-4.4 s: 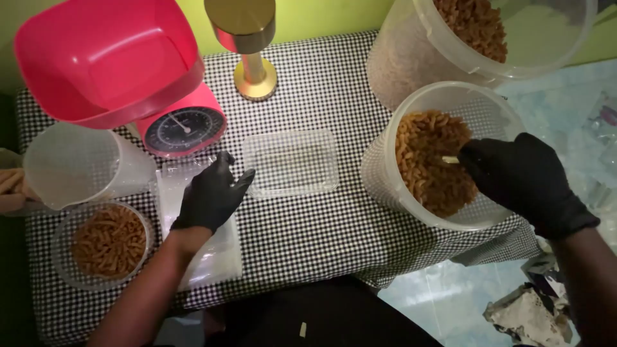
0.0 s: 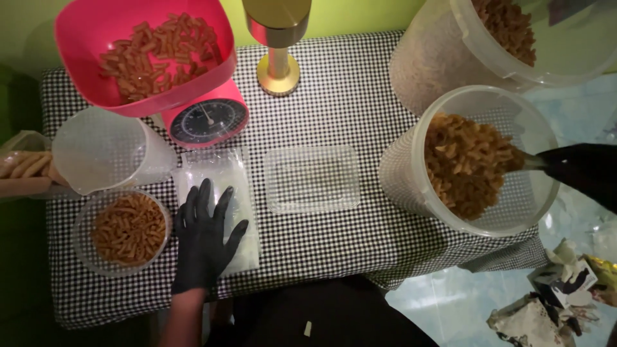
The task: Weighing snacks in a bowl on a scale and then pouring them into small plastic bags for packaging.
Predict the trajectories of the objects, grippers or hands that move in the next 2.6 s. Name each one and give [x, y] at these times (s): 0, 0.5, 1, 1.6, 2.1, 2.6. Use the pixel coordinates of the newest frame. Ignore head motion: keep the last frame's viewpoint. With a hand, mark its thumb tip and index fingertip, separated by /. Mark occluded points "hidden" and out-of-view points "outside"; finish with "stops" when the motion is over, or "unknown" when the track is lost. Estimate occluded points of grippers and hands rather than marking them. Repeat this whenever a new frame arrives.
large metal spoon: hidden hidden hidden outside [387, 112] [481, 167]

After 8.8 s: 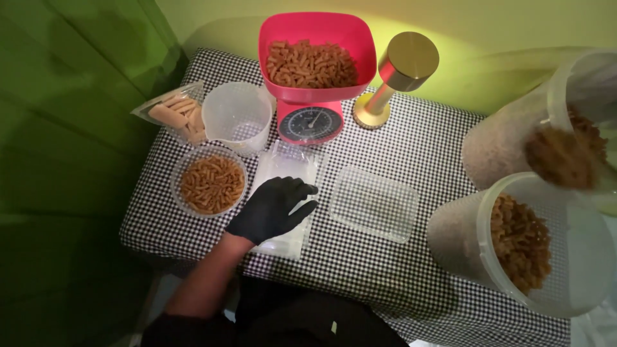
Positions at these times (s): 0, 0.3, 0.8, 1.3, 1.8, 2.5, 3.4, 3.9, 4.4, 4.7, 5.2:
pink scale bowl: [317, 57] [317, 57] [317, 57] [317, 57] [311, 54] [347, 115] [402, 185] [397, 186] [383, 190] [371, 203] [389, 206]
large metal spoon: hidden hidden [371, 50] [562, 155] [535, 242] [546, 254] stops
left hand: [315, 204]/[313, 194] [310, 207]/[308, 196] [304, 206]/[305, 194] [265, 107]/[254, 75] [262, 56]/[270, 49] [296, 98]/[307, 81] [339, 173]/[337, 166] [326, 193]/[319, 170] [322, 200]/[323, 182] [321, 206]/[316, 198] [322, 210]/[312, 207]

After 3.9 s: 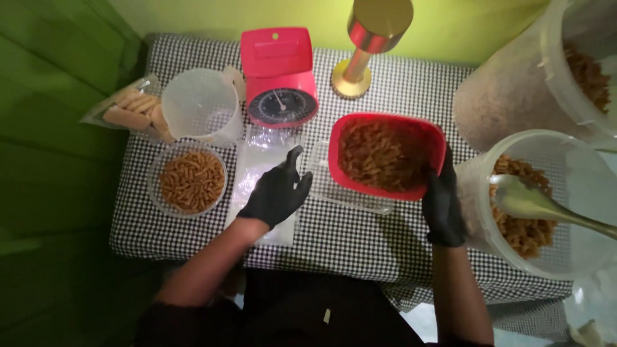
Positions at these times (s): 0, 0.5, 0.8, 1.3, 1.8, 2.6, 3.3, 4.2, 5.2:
pink scale bowl: [388, 156] [372, 163] [362, 177] [380, 179] [429, 97] [413, 113] [415, 108] stops
left hand: [311, 174]/[302, 150] [308, 182]/[308, 163] [309, 188]/[303, 180] [310, 192]/[300, 190] [290, 179]/[283, 168] [276, 240]/[284, 203] [273, 227]/[273, 210] [263, 237]/[266, 213] [262, 222]/[266, 218]
right hand: [430, 164]/[449, 135] [408, 200]/[427, 144] [390, 201]/[405, 168] [412, 175]/[422, 156] [422, 134]/[463, 134] [418, 156]/[432, 136] [427, 141]/[429, 139] [401, 149]/[429, 137] [395, 152]/[422, 138]

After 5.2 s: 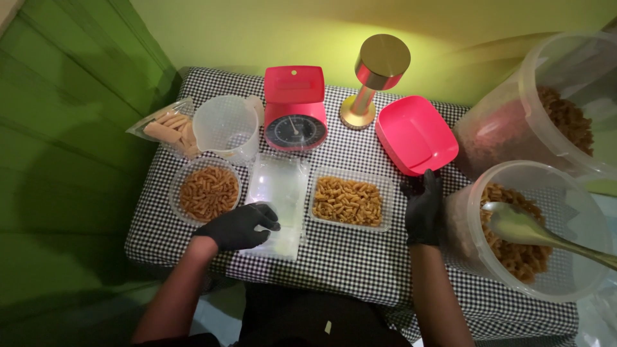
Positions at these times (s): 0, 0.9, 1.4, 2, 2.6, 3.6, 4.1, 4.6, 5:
pink scale bowl: [416, 136] [415, 136] [421, 122] [421, 122] [484, 76] [289, 71] stops
small clear plastic bag: [277, 204] [276, 202] [280, 180] [330, 167] [319, 180] [301, 168] [364, 177] [359, 187] [345, 204]
left hand: [270, 235]/[274, 232] [266, 242]/[278, 229] [269, 212]/[275, 205] [324, 207]/[335, 189] [307, 231]/[310, 213] [294, 220]/[294, 207] [368, 233]/[363, 239] [362, 228]/[339, 157] [329, 169]/[298, 138]
right hand: [398, 180]/[423, 168] [416, 171]/[432, 166] [432, 162]/[450, 157] [403, 170]/[413, 152] [444, 134]/[447, 128] [320, 144]/[337, 106] [387, 217]/[392, 212] [387, 201]/[385, 201] [372, 217]/[377, 218]

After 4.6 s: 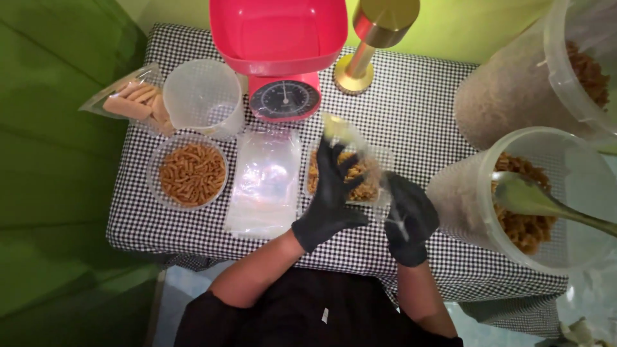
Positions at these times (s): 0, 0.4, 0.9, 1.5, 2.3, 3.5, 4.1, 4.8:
small clear plastic bag: [362, 166] [345, 183] [363, 166] [367, 151] [358, 149] [337, 162] [339, 169] [337, 172]
left hand: [368, 214]/[338, 132] [328, 147]/[290, 111] [392, 223]/[412, 215] [406, 202]/[429, 203] [373, 170]/[377, 150] [336, 190]/[334, 128] [333, 195]/[333, 134] [334, 197]/[335, 140]
right hand: [392, 181]/[389, 181] [374, 196]/[379, 197] [386, 202]/[387, 209] [418, 218]/[414, 219] [399, 193]/[402, 180] [384, 153]/[395, 146] [343, 187]/[344, 181] [375, 167]/[380, 155]

